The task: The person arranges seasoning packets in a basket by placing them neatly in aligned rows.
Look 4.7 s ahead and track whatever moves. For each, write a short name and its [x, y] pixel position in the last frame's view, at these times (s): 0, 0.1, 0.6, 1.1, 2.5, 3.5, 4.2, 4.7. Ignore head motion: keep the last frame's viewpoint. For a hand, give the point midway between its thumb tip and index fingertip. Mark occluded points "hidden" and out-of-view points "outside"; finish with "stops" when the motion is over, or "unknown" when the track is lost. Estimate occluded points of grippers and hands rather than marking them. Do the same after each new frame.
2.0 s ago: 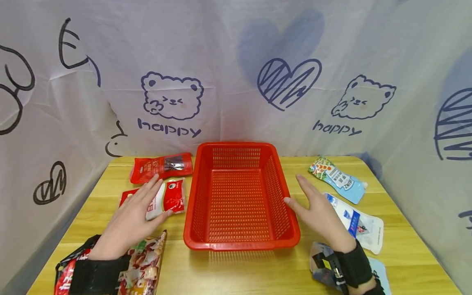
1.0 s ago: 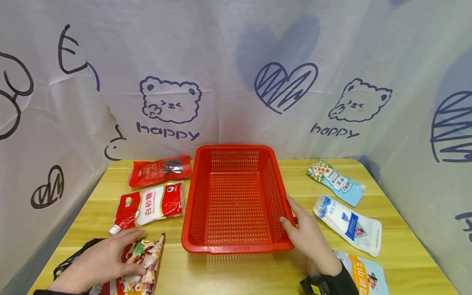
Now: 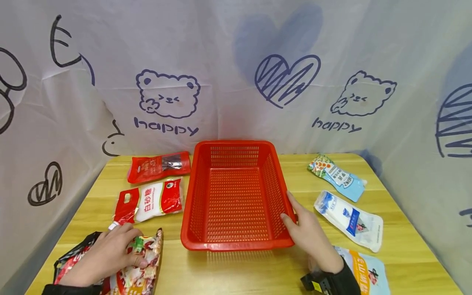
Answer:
dark red boiled-fish seasoning packet: [115, 265] [115, 266] [114, 262] [118, 251] [178, 201] [206, 196] [213, 191] [224, 174]
left hand: [151, 245] [150, 243] [145, 234] [141, 219] [201, 174] [230, 172] [224, 161] [197, 152]
right hand: [280, 198] [280, 198] [280, 198] [280, 196] [240, 183] [235, 186] [242, 183] [253, 176]

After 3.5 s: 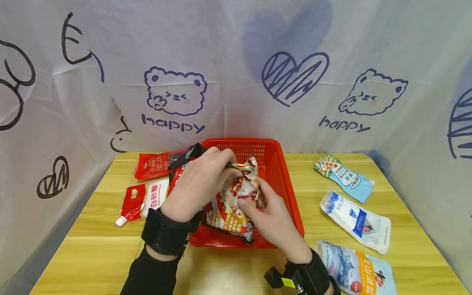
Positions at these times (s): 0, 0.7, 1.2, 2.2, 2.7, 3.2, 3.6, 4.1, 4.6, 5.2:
dark red boiled-fish seasoning packet: [212, 193] [221, 188] [233, 173] [244, 156] [239, 157] [232, 156] [227, 155] [239, 171] [245, 187] [249, 201]
left hand: [236, 170] [230, 159] [204, 150] [218, 169] [223, 170] [216, 171] [209, 169] [211, 175] [217, 183] [225, 194]
right hand: [241, 184] [248, 181] [259, 174] [274, 171] [266, 173] [263, 173] [273, 167] [279, 164] [278, 171] [262, 188]

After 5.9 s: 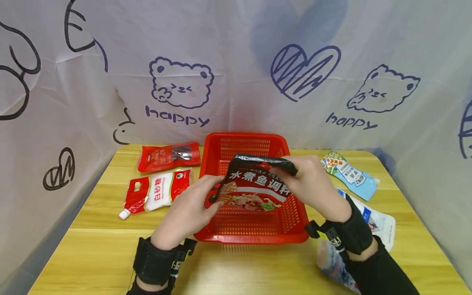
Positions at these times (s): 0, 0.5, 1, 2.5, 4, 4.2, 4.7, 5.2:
dark red boiled-fish seasoning packet: [255, 183] [256, 164] [254, 153] [250, 142] stops
left hand: [223, 189] [206, 194] [205, 195] [205, 195] [205, 195] [206, 195] [206, 193] [192, 167]
right hand: [267, 170] [262, 149] [258, 139] [262, 120] [290, 174] stops

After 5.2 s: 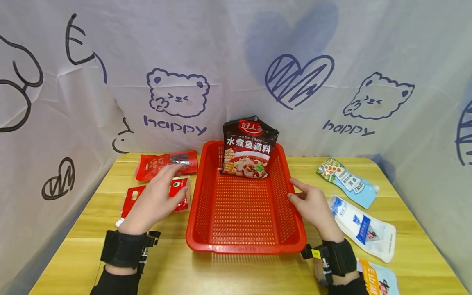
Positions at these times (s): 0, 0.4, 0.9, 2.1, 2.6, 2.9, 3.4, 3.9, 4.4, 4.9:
red and white spouted sugar pouch: [156, 200] [156, 200] [156, 200] [156, 200] [155, 197] [154, 195] [154, 191] [163, 182] [184, 183] [204, 188]
left hand: [187, 174] [178, 172] [179, 191] [181, 192] [176, 187] [173, 186] [169, 179] [177, 173] [196, 173] [214, 180]

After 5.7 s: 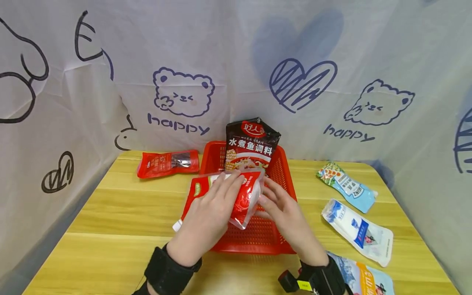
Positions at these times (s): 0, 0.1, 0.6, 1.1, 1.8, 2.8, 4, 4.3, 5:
red and white spouted sugar pouch: [222, 198] [224, 200] [228, 205] [231, 202] [235, 195] [244, 186] [237, 187] [232, 191] [236, 215]
left hand: [236, 191] [239, 191] [245, 195] [243, 197] [230, 191] [213, 176] [212, 177] [217, 182] [233, 198]
right hand: [258, 184] [257, 184] [257, 186] [260, 186] [268, 182] [281, 178] [273, 176] [270, 177] [252, 195]

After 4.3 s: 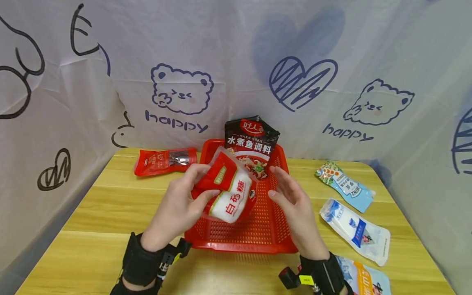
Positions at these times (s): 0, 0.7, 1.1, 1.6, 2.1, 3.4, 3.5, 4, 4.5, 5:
red and white spouted sugar pouch: [230, 190] [234, 214] [237, 216] [239, 211] [243, 204] [238, 199] [237, 198] [241, 189] [247, 170] [247, 164]
left hand: [216, 181] [232, 197] [236, 199] [232, 187] [230, 188] [225, 194] [224, 194] [217, 191] [199, 184] [199, 190]
right hand: [269, 176] [251, 194] [250, 197] [257, 193] [265, 186] [255, 181] [252, 178] [247, 165] [250, 150] [250, 144]

